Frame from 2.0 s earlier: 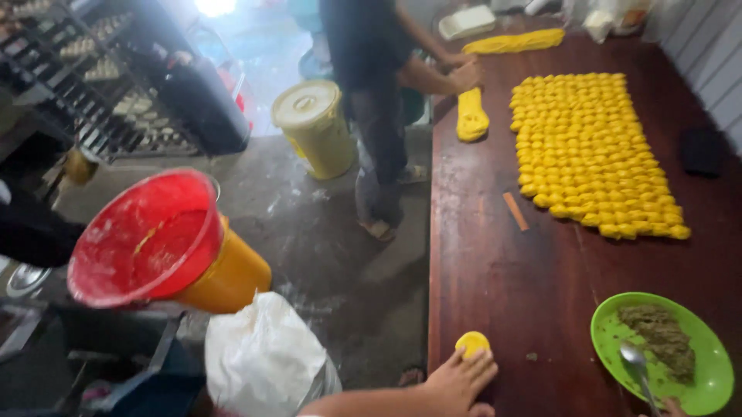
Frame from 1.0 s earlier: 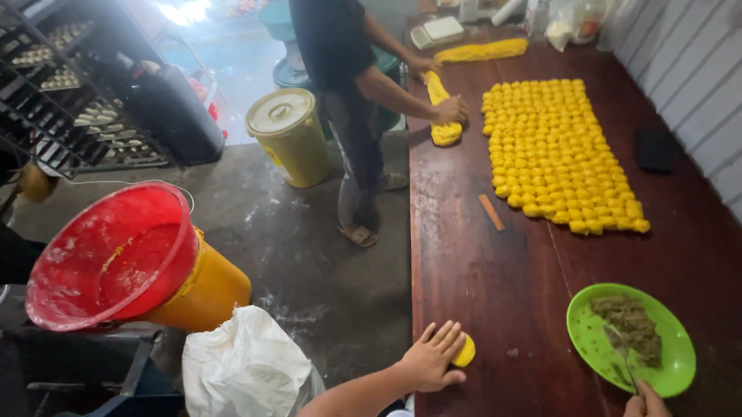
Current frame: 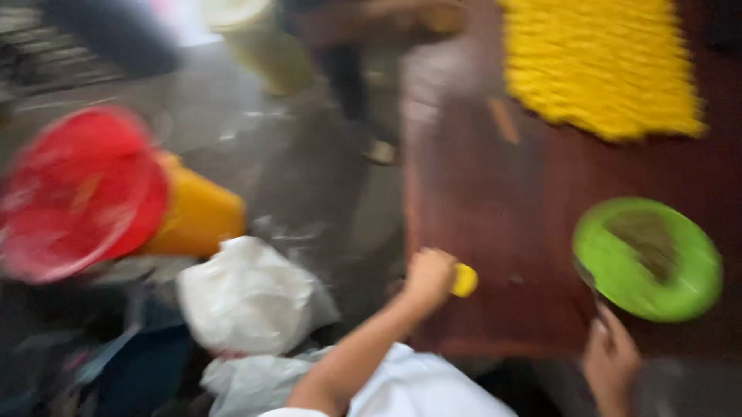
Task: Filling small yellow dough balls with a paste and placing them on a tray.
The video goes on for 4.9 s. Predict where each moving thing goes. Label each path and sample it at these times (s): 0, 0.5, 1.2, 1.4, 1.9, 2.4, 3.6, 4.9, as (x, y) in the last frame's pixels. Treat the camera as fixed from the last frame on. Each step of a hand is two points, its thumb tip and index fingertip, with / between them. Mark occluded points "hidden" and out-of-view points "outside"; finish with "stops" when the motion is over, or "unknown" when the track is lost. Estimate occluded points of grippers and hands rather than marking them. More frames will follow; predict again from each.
metal spoon: (592, 288) (657, 288) (605, 268) (604, 270) (544, 294) (594, 295) (632, 292) (632, 292)
yellow dough piece: (463, 279) (467, 275) (476, 282) (483, 282) (512, 283) (511, 283) (511, 312) (481, 296)
left hand: (447, 271)/(445, 266) (460, 269)/(459, 257) (472, 275)/(471, 263) (479, 273)/(479, 261) (491, 251)/(512, 265) (497, 256)/(516, 265) (507, 322)/(512, 305) (478, 301)/(479, 295)
right hand: (600, 327)/(607, 310) (662, 315)/(672, 291) (619, 292)/(617, 276) (624, 298)/(620, 280) (575, 343)/(563, 315) (621, 340)/(616, 314) (513, 319)/(519, 307) (481, 305)/(483, 294)

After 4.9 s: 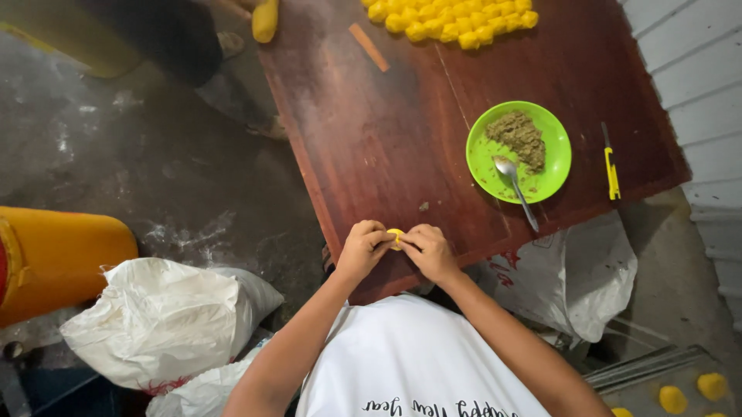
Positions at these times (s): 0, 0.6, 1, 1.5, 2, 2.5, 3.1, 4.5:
yellow dough piece: (395, 239) (397, 240) (395, 233) (395, 237) (394, 243) outside outside hidden
left hand: (395, 244)/(393, 238) (392, 244)/(391, 242) (395, 243)/(394, 238) (338, 226)/(329, 203) (341, 230)/(344, 210) (365, 256)/(372, 240) (383, 311)/(395, 292) (400, 46)/(394, 33)
right hand: (399, 247)/(397, 236) (399, 246)/(402, 244) (399, 244)/(399, 237) (361, 240)/(365, 206) (396, 242)/(396, 236) outside outside (485, 343)/(487, 337)

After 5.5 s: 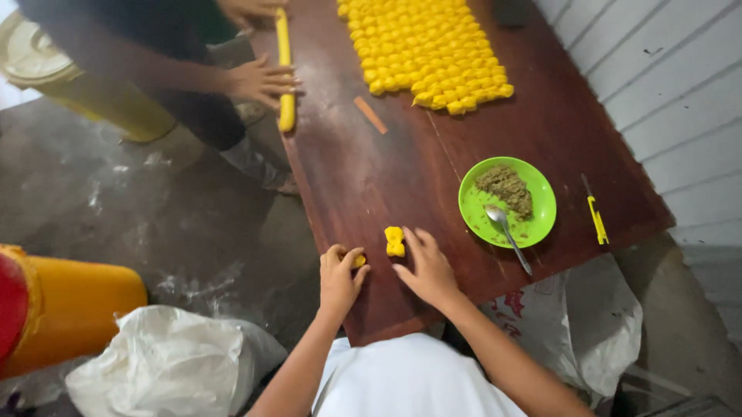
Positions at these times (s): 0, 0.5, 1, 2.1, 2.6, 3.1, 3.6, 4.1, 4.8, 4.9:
metal spoon: (508, 236) (508, 236) (508, 236) (509, 226) (541, 225) (497, 233) (454, 244) (465, 260) (519, 241) (519, 241)
yellow dough piece: (358, 262) (382, 265) hidden (395, 264) (387, 273) (410, 268) (417, 259) (419, 259) (448, 273) (447, 279)
yellow dough piece: (395, 248) (408, 210) stops
yellow dough piece: (394, 235) (407, 198) stops
left hand: (366, 269)/(361, 252) (384, 273)/(386, 259) (433, 258)/(429, 227) (402, 267)/(399, 239) (388, 272)/(383, 265) (403, 260)/(403, 250) (390, 238)/(410, 243) (394, 238)/(415, 245) (443, 297)/(441, 251) (451, 309)/(450, 266)
right hand: (398, 267)/(406, 229) (410, 210)/(418, 186) (513, 290)/(511, 279) (519, 249)/(521, 237) (557, 253)/(555, 236) (521, 245)/(512, 237) (494, 276)/(476, 255) (499, 289)/(481, 270) (452, 288)/(459, 255) (458, 286)/(461, 263)

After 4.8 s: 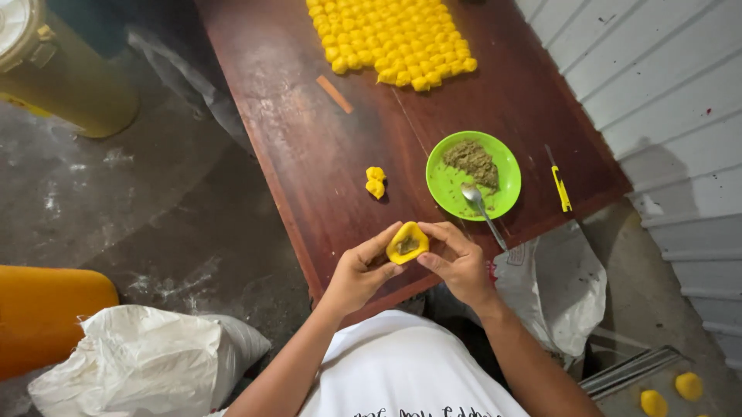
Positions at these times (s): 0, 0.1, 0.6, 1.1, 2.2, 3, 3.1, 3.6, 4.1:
yellow dough piece: (407, 243) (406, 250) (383, 263) (368, 261) (365, 258) (364, 267) (373, 280) outside outside
left hand: (402, 268)/(398, 221) (409, 278)/(406, 236) (389, 280)/(382, 245) (363, 266)/(365, 239) (364, 259)/(359, 264) (343, 242)/(342, 224) (350, 246)/(351, 226) (339, 257)/(342, 240) (318, 338)/(322, 337)
right hand: (412, 258)/(417, 225) (418, 257)/(421, 233) (390, 273)/(391, 252) (376, 273)/(375, 249) (370, 266)/(370, 263) (368, 270)/(367, 257) (372, 287)/(375, 278) outside outside

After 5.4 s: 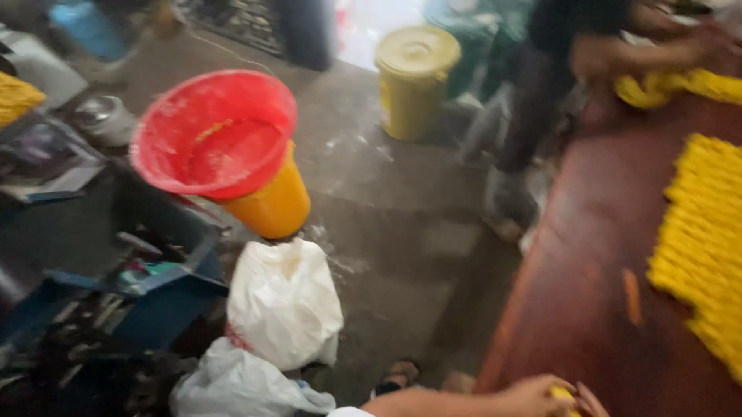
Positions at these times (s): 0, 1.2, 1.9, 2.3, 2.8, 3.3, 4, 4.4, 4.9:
yellow dough piece: (563, 398) hidden outside outside outside outside outside outside outside
left hand: (565, 403)/(565, 392) outside outside/(646, 415) outside outside/(536, 407) outside outside outside outside
right hand: (574, 405)/(575, 382) outside outside outside outside outside outside outside outside

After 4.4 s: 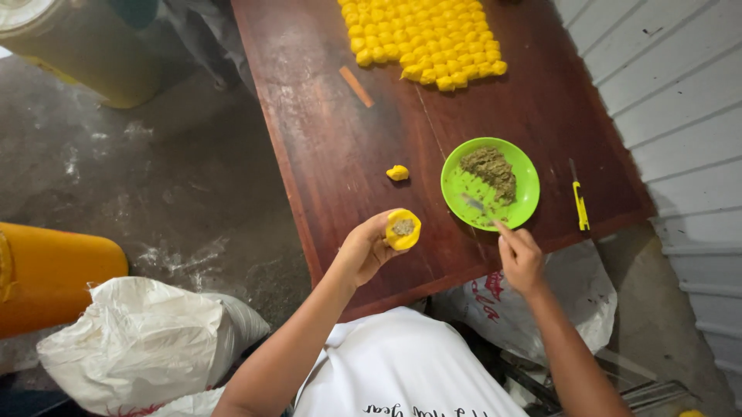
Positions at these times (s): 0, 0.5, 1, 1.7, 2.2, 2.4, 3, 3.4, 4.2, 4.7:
yellow dough piece: (402, 229) (435, 249) (412, 264) (371, 257) (370, 258) (371, 258) (367, 254) (364, 252) outside outside
left hand: (384, 216)/(398, 212) (430, 278)/(430, 219) (412, 282)/(410, 253) (371, 276)/(366, 243) (369, 266)/(368, 255) (370, 263)/(369, 260) (307, 236)/(294, 216) (333, 227)/(332, 207) unknown
right hand: (502, 240)/(496, 221) (439, 263)/(447, 232) (417, 274)/(422, 256) (377, 269)/(379, 254) (375, 266)/(372, 255) (375, 263)/(373, 258) (334, 258)/(339, 224) (364, 254)/(369, 247) outside outside

